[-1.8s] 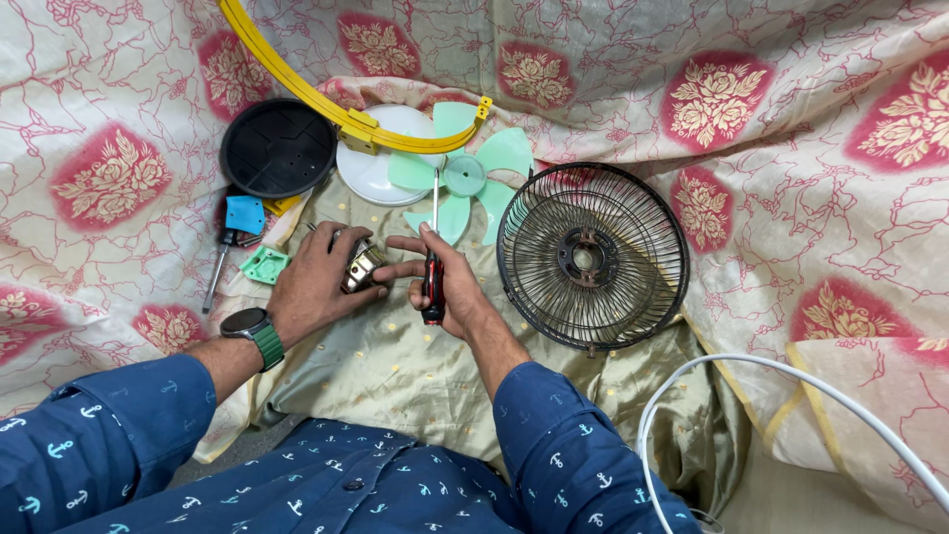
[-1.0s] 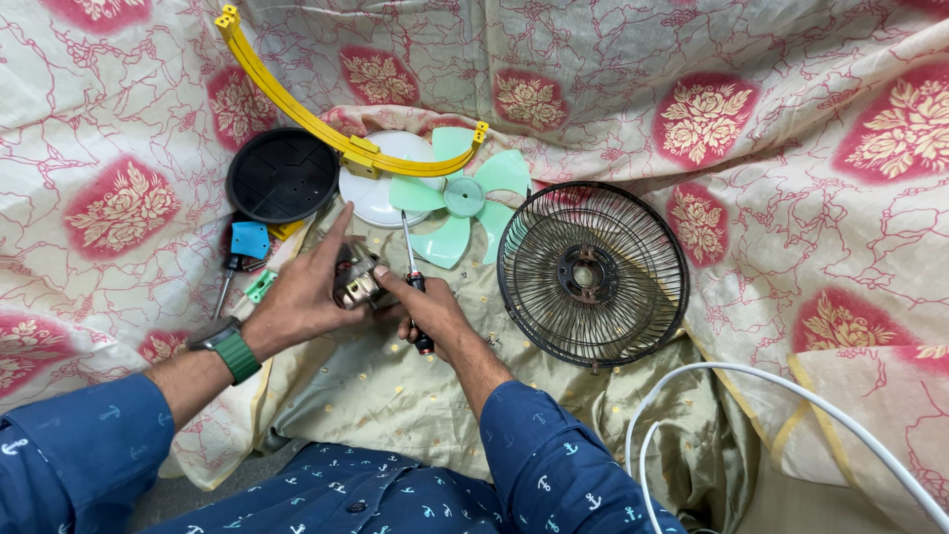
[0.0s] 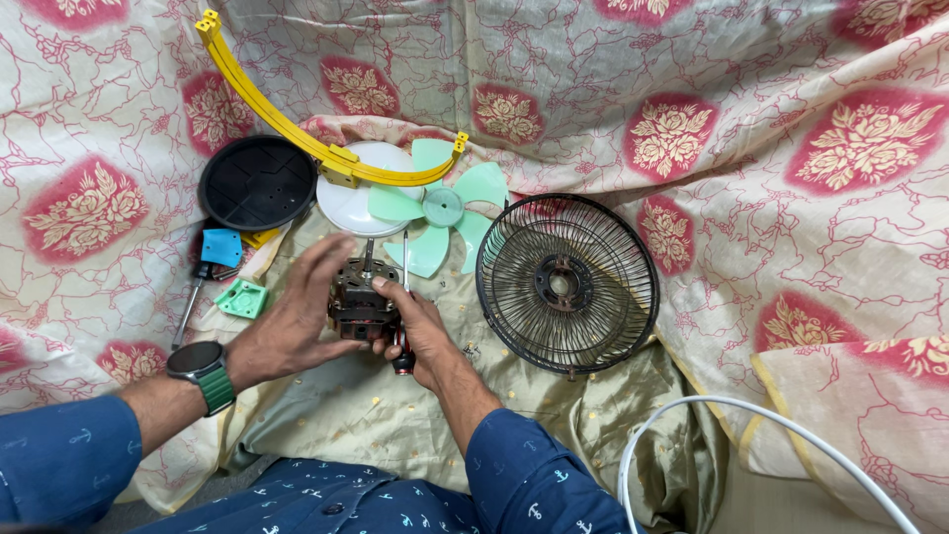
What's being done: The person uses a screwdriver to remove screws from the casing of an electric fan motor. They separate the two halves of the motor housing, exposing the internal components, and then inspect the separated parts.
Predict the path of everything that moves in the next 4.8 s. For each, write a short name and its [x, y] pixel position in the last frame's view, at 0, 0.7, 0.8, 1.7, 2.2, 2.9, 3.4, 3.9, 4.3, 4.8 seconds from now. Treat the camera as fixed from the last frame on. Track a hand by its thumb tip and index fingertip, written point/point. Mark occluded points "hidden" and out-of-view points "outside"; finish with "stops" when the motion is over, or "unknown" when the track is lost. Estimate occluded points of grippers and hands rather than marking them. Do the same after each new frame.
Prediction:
red and black screwdriver: [405, 304] [395, 301] [391, 299] [371, 289] [372, 288] [365, 273] [388, 292] [391, 288] [373, 284] [376, 285]
fan motor core with copper windings and shaft: [363, 303] [349, 315] [345, 314] [330, 312] [291, 299] [315, 305] [321, 286] [336, 279] stops
brass-coloured motor end cover: [366, 277] [351, 294] [345, 294] [331, 293] [292, 281] [314, 286] [330, 297] [347, 286] [353, 294] [352, 293]
brass-coloured motor end cover: [360, 326] [350, 334] [346, 334] [331, 327] [293, 312] [315, 321] [308, 277] [323, 268] stops
left hand: [354, 348]/[348, 248] [330, 282]/[360, 302] [315, 272]/[360, 296] [320, 270]/[346, 287] [280, 261]/[303, 277] [315, 275]/[320, 291] [350, 292]/[295, 268] [363, 297]/[308, 253] [366, 300]/[321, 261] [338, 278]/[341, 281]
right hand: [380, 281]/[376, 301] [354, 303]/[368, 302] [350, 305]/[366, 299] [334, 306]/[356, 277] [339, 293]/[345, 291] [319, 294]/[334, 277] [364, 308]/[368, 309] [359, 314]/[374, 301] [341, 328]/[364, 284] [329, 318]/[366, 290]

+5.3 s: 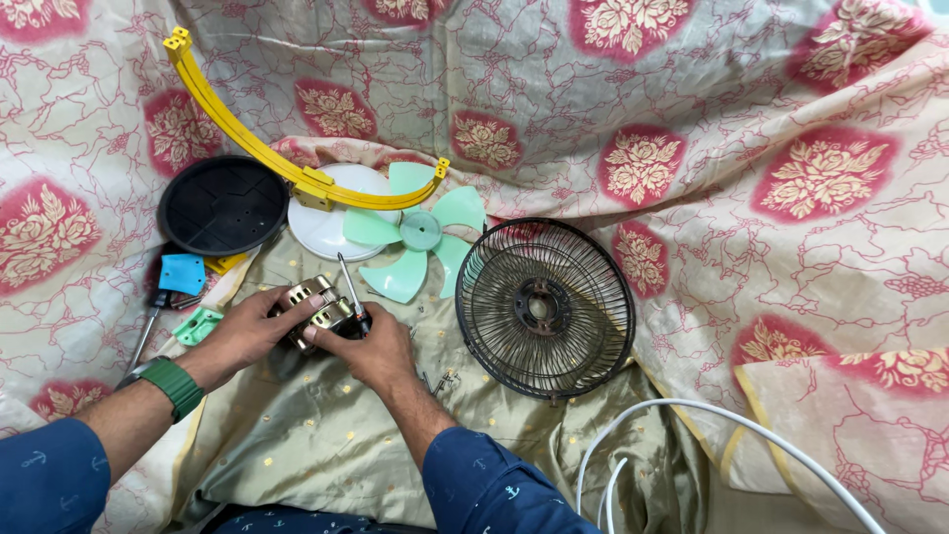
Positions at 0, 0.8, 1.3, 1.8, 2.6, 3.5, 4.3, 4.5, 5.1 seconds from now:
left hand: [318, 302]/[309, 320] [324, 301]/[315, 287] [321, 311]/[311, 290] [323, 307]/[317, 290] [322, 308]/[318, 292] [327, 309]/[321, 295] [325, 311]/[296, 302] [327, 309]/[293, 291] [326, 305]/[294, 291]

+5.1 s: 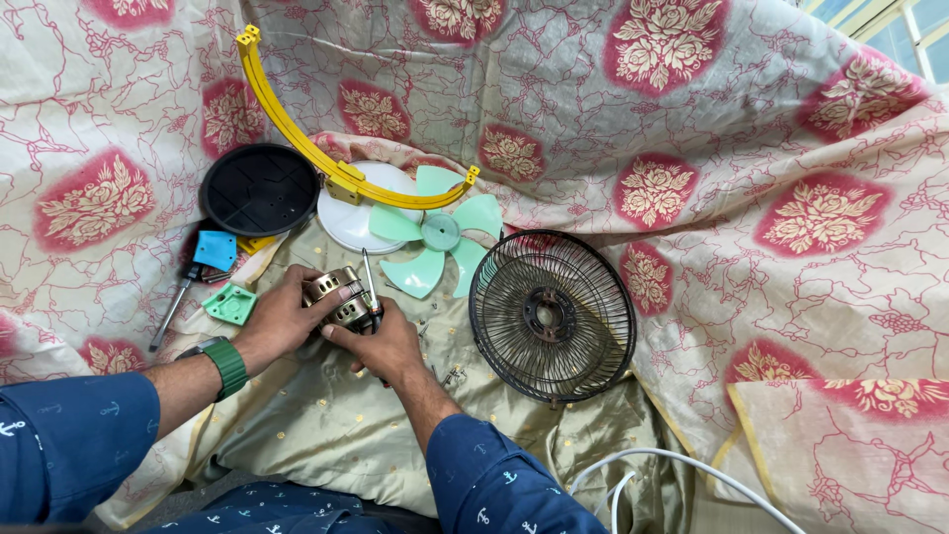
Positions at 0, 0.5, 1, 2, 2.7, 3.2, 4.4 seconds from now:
red and black screwdriver: [374, 306] [365, 297] [321, 309] [351, 297] [401, 300] [380, 314] [421, 311]
fan motor core with copper windings and shaft: [341, 298] [333, 301] [284, 339] [270, 334] [246, 310] stops
brass-coloured motor end cover: [351, 310] [345, 311] [309, 332] [327, 327] [369, 313] [351, 319] [349, 321]
brass-coloured motor end cover: [326, 286] [320, 288] [265, 345] [246, 337] [220, 317] [236, 332] [231, 335]
left hand: [345, 294]/[314, 278] [330, 293]/[311, 288] [291, 313]/[308, 322] [266, 308]/[285, 323] [222, 276]/[259, 288] [225, 273]/[284, 287] [227, 272]/[270, 290]
right hand: [325, 333]/[369, 306] [315, 340]/[369, 305] [306, 374]/[334, 321] [326, 358]/[355, 319] [356, 340]/[395, 296] [333, 350]/[369, 302] [410, 315]/[421, 303]

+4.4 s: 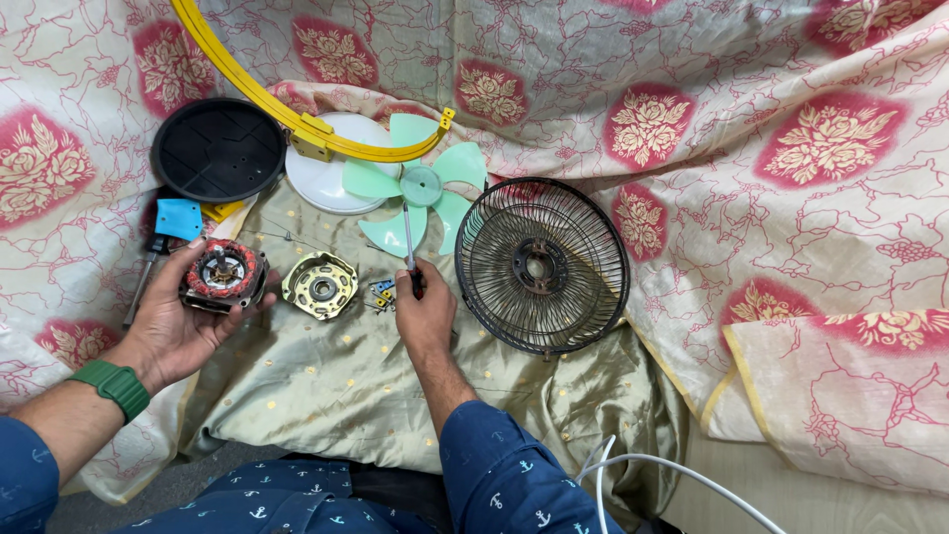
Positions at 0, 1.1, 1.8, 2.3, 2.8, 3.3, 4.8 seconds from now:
red and black screwdriver: [412, 267] [406, 280] [417, 289] stops
fan motor core with copper windings and shaft: [225, 274] [195, 274] [234, 276] [248, 275] [254, 267] [277, 262] [293, 285]
brass-coloured motor end cover: [214, 304] [223, 281] [227, 309] [228, 293] [231, 260] [246, 256] [228, 222]
left hand: [198, 238]/[250, 254] [153, 233]/[223, 250] [208, 250]/[247, 264] [232, 257]/[249, 260] [272, 282]/[241, 225] [266, 276]/[236, 219] [249, 227]/[243, 207]
right hand: [401, 272]/[412, 259] [405, 284]/[405, 268] [329, 288]/[335, 281] [245, 305]/[279, 244] [268, 260]/[284, 253] [281, 261]/[288, 242] [303, 268]/[296, 254]

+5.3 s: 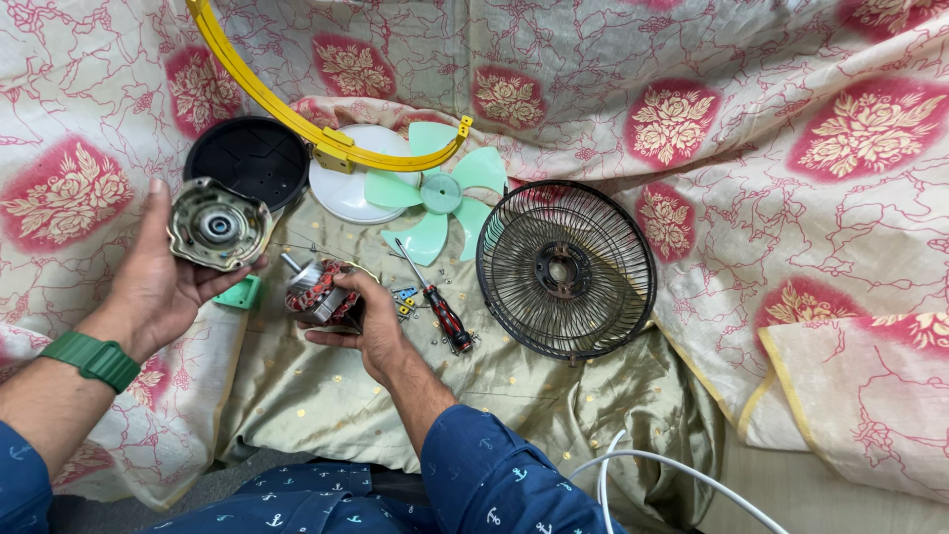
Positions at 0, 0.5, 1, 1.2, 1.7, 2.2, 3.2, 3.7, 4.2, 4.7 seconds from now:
fan motor core with copper windings and shaft: [323, 294] [354, 256] [352, 245] [350, 243] [341, 233] [336, 236] [334, 241] [325, 246] [315, 255] [294, 260]
brass-coloured motor end cover: [220, 225] [280, 273] [280, 283] [285, 289] [312, 306] [311, 299] [310, 304] [314, 307] [307, 305] [300, 311]
left hand: [154, 182]/[234, 207] [268, 265]/[281, 271] [274, 276]/[289, 283] [280, 279]/[292, 284] [296, 291]/[318, 303] [295, 269]/[319, 291] [297, 271]/[320, 295] [293, 283]/[329, 299] [290, 287]/[321, 295] [268, 290]/[319, 281]
right hand: [345, 272]/[319, 279] [376, 245]/[360, 236] [375, 232]/[348, 231] [373, 226]/[349, 230] [344, 222]/[359, 216] [311, 237]/[367, 214] [301, 255]/[337, 215] [295, 265]/[328, 218] [286, 280]/[311, 216] [267, 297]/[287, 227]

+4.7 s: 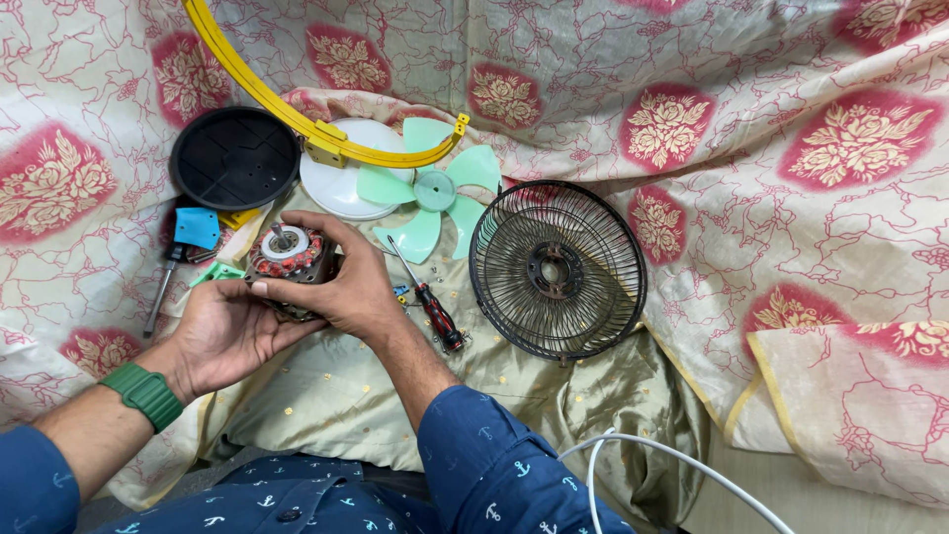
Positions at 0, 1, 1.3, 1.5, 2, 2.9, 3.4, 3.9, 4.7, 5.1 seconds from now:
fan motor core with copper windings and shaft: [291, 254] [278, 257] [284, 260] [288, 260] [307, 268] [297, 268] [283, 258] [278, 255] [296, 277] [296, 273]
brass-coloured motor end cover: [295, 306] [294, 286] [308, 281] [313, 282] [324, 289] hidden hidden hidden hidden hidden
left hand: [263, 283]/[315, 276] [257, 260]/[294, 264] [249, 236]/[293, 248] [251, 229]/[300, 243] [281, 240]/[314, 249] [278, 246]/[305, 256] [236, 222]/[289, 234] [224, 227]/[279, 229] [261, 229]/[304, 242] [257, 226]/[304, 237]
right hand: [263, 291]/[284, 219] [242, 297]/[277, 222] [255, 299]/[291, 229] [260, 300]/[293, 232] [277, 301]/[315, 227] [281, 303]/[315, 230] [272, 300]/[303, 221] [266, 296]/[297, 220] [280, 319]/[288, 234] [278, 317]/[291, 230]

